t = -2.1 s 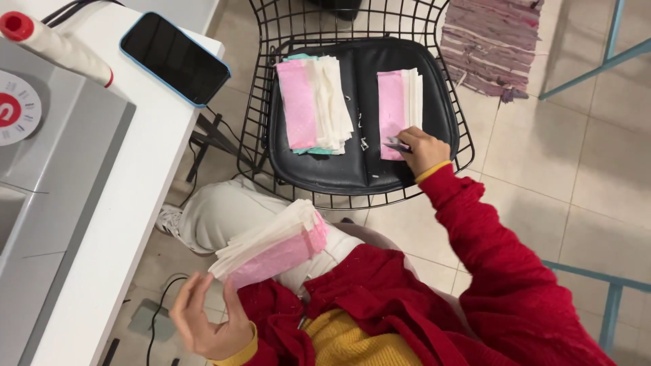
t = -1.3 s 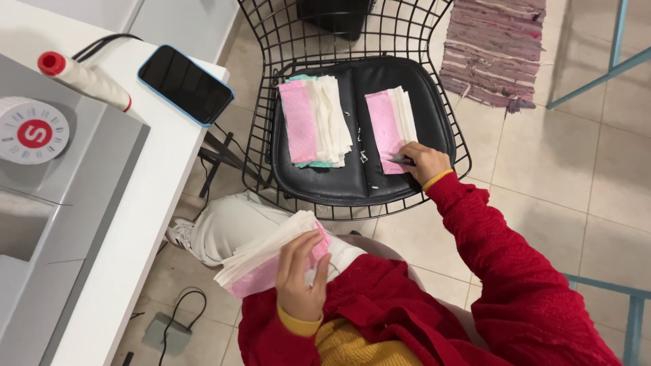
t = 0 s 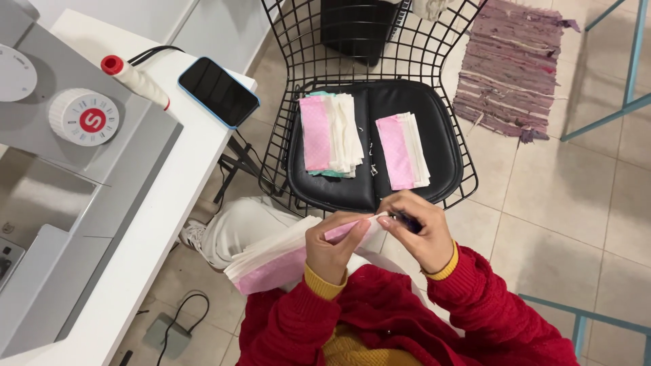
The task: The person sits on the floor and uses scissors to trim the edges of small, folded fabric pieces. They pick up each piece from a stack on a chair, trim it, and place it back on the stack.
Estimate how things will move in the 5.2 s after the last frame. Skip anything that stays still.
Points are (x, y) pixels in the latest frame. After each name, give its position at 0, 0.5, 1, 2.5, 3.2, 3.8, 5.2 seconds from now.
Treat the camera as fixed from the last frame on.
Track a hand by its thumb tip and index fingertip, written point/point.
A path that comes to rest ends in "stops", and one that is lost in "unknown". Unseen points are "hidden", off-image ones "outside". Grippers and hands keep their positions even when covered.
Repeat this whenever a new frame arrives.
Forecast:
small dark thread snips: (404, 220) (399, 220) (392, 227) (388, 257) (389, 252) (386, 250) (406, 246)
pink and white fabric piece: (351, 233) (360, 237) (370, 250) (369, 254) (365, 263) (369, 254) (389, 251)
left hand: (364, 224)/(367, 216) (362, 226)/(359, 213) (364, 249)/(359, 243) (371, 261)/(371, 253) (362, 253)/(361, 245) (366, 254)/(369, 246) (391, 247)/(395, 237)
right hand: (383, 222)/(386, 216) (378, 225)/(387, 217) (375, 240)/(385, 242) (380, 266)/(395, 256) (386, 264)/(385, 244) (382, 260)/(388, 247) (398, 254)/(413, 245)

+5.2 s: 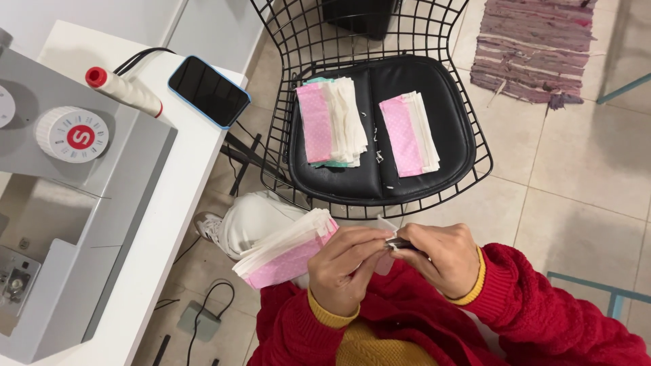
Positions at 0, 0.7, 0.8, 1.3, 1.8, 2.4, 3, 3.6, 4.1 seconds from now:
small dark thread snips: (401, 244) (402, 241) (407, 240) (401, 246) (402, 244) (404, 247) (403, 244) (399, 244) (418, 243)
pink and white fabric piece: (384, 249) (386, 240) (385, 242) (373, 243) (375, 242) (375, 243) (372, 242) (374, 247) (372, 249)
left hand: (382, 248)/(384, 239) (383, 245)/(387, 236) (383, 243)/(385, 234) (366, 235)/(366, 229) (365, 236)/(367, 229) (371, 241)/(368, 231) (374, 243)/(369, 233) (371, 245)/(367, 238) (365, 244)/(363, 236)
right hand: (393, 253)/(408, 243) (397, 249)/(411, 243) (398, 250)/(406, 240) (402, 255)/(392, 242) (395, 257)/(391, 241) (395, 259)/(391, 244) (390, 252)/(391, 251) (390, 251)/(396, 253) (403, 268)/(408, 244)

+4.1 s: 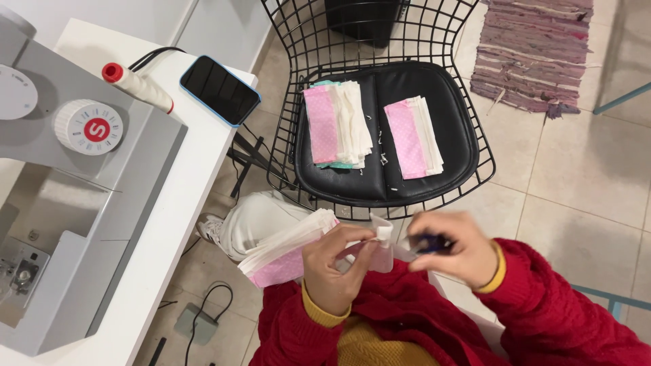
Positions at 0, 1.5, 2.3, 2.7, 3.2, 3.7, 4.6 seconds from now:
small dark thread snips: (425, 242) (413, 200) (397, 225) (398, 226) (399, 220) (405, 231) (393, 227)
pink and white fabric piece: (380, 247) (392, 224) (376, 210) (382, 206) (383, 206) (384, 210) (393, 210)
left hand: (373, 242)/(371, 234) (386, 236)/(384, 226) (378, 226)/(376, 218) (382, 227)/(383, 216) (387, 225)/(386, 217) (373, 225)/(374, 216) (384, 229)/(385, 218)
right hand: (410, 267)/(415, 243) (390, 209)/(385, 197) (387, 230)/(390, 229) (393, 230)/(394, 235) (400, 225)/(403, 236) (395, 238)/(400, 238) (397, 229)/(392, 238)

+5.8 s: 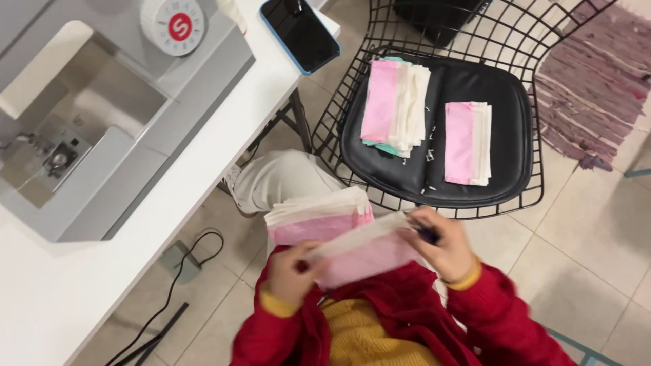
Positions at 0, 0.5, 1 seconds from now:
small dark thread snips: (423, 231) (482, 153) (470, 168)
pink and white fabric piece: (363, 252) (459, 136) (455, 137)
left hand: (329, 261)/(322, 243) (313, 227)/(299, 206) (348, 230)/(342, 210)
right hand: (406, 235)/(409, 224) (476, 157)/(480, 150) (468, 172)/(470, 161)

